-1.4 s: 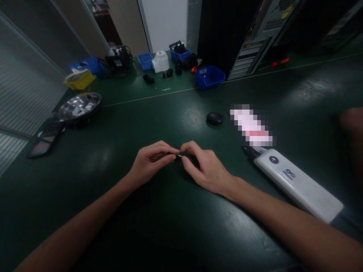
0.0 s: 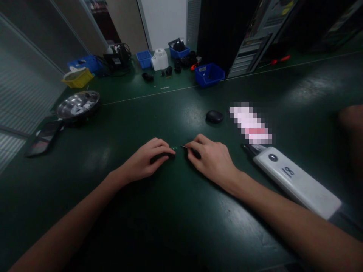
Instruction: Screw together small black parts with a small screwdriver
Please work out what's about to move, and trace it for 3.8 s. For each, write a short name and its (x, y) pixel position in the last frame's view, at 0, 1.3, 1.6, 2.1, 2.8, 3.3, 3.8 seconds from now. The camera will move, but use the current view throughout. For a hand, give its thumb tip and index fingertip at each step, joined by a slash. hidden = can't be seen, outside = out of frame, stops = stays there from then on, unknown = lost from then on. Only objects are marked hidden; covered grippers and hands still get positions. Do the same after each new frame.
small black plastic part: (171, 154) (169, 154) (168, 156) (135, 130) hidden hidden hidden
left hand: (167, 157)/(177, 154) (170, 158)/(177, 154) (168, 159)/(175, 155) (135, 136)/(138, 129) (77, 132)/(74, 132) (73, 131)/(69, 129) (72, 134)/(66, 130)

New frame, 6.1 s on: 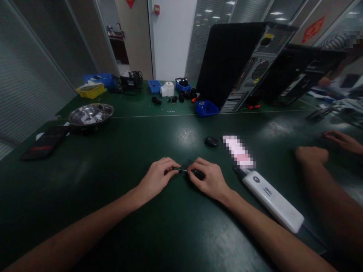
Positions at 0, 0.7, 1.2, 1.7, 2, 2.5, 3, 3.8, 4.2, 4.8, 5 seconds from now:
small black-handled screwdriver: (196, 173) (194, 176) (193, 178) (193, 178) (192, 179) (192, 181) (185, 196) (186, 197) (184, 191) (192, 184) (191, 183)
small black plastic part: (176, 171) (178, 171) (181, 173) (182, 173) (180, 174) (181, 177) (172, 197) (167, 198) (163, 202) (165, 203) (167, 194)
left hand: (178, 171)/(183, 169) (176, 173)/(183, 170) (179, 176)/(185, 173) (177, 176)/(186, 171) (177, 176)/(185, 172) (179, 179)/(186, 175) (171, 199)/(177, 195) (170, 203)/(174, 193) (169, 202)/(178, 190) (166, 206)/(175, 199) (162, 199)/(170, 191)
right hand: (191, 172)/(189, 173) (190, 174)/(186, 175) (188, 176)/(184, 177) (187, 176)/(184, 177) (186, 177)/(184, 178) (187, 178)/(185, 179) (178, 197)/(177, 194) (179, 198)/(178, 196) (179, 193)/(179, 190) (188, 187)/(187, 184) (187, 185)/(186, 182)

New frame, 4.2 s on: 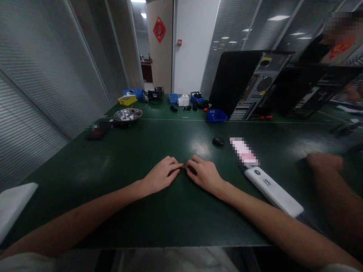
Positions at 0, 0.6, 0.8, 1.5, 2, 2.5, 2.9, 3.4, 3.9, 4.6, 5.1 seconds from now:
small black-handled screwdriver: (192, 169) (198, 165) (197, 165) (199, 164) (199, 165) (198, 165) (198, 165) (198, 164) (199, 165) (198, 166) (197, 174)
small black plastic part: hidden hidden hidden hidden hidden hidden hidden hidden hidden (168, 161) (179, 173)
left hand: (180, 171)/(187, 166) (178, 173)/(184, 170) (175, 169)/(181, 166) (113, 138)/(114, 135) (109, 138)/(112, 137) (108, 139)/(109, 138) (104, 137)/(107, 135) (106, 139)/(110, 138) (108, 138)/(109, 137) (167, 162)/(167, 160) (181, 176)/(183, 172)
right hand: (188, 170)/(188, 169) (195, 166)/(195, 166) (194, 165)/(194, 165) (194, 164)/(194, 165) (194, 164)/(194, 165) (194, 164)/(194, 165) (194, 164)/(194, 165) (194, 164)/(194, 165) (194, 165)/(194, 165) (194, 166)/(193, 166) (193, 175)/(191, 174)

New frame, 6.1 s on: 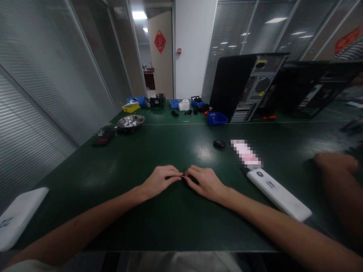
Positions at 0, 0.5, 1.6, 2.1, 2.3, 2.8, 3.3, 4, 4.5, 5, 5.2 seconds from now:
small black-handled screwdriver: (192, 179) (194, 175) (196, 173) stops
small black plastic part: (179, 178) (178, 177) (157, 155) hidden hidden hidden hidden hidden hidden hidden hidden
left hand: (181, 179)/(185, 177) (180, 178)/(188, 172) (156, 157)/(160, 152) (109, 145)/(108, 144) (109, 145)/(107, 144) (108, 145)/(105, 143) (107, 145)/(105, 143) (107, 144)/(105, 143) (109, 145)/(108, 144) (109, 144)/(105, 144) (111, 143)/(109, 142)
right hand: (186, 179)/(186, 179) (190, 175)/(190, 174) (191, 173)/(192, 173) stops

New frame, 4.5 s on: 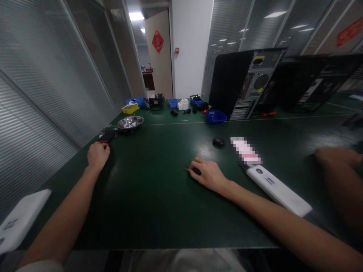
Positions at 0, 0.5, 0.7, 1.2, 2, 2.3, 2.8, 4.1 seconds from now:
left hand: (109, 146)/(108, 146) (109, 145)/(106, 145) (111, 144)/(109, 144) (114, 143)/(112, 143) (179, 170)/(183, 170) (179, 174)/(182, 171) stops

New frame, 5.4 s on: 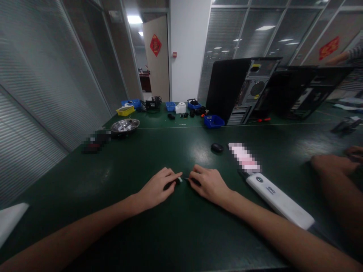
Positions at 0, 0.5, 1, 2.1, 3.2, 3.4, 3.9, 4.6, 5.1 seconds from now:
small black plastic part: (176, 181) (177, 181) (111, 147) hidden hidden hidden hidden hidden hidden
small black plastic part: hidden hidden hidden hidden (172, 167) (179, 179) stops
left hand: (176, 184)/(184, 174) (172, 181)/(180, 178) (114, 147)/(113, 144) (109, 145)/(112, 143) (168, 168)/(169, 167) (180, 183)/(182, 181) (179, 181)/(182, 177) (180, 184)/(186, 182) (179, 182)/(187, 176)

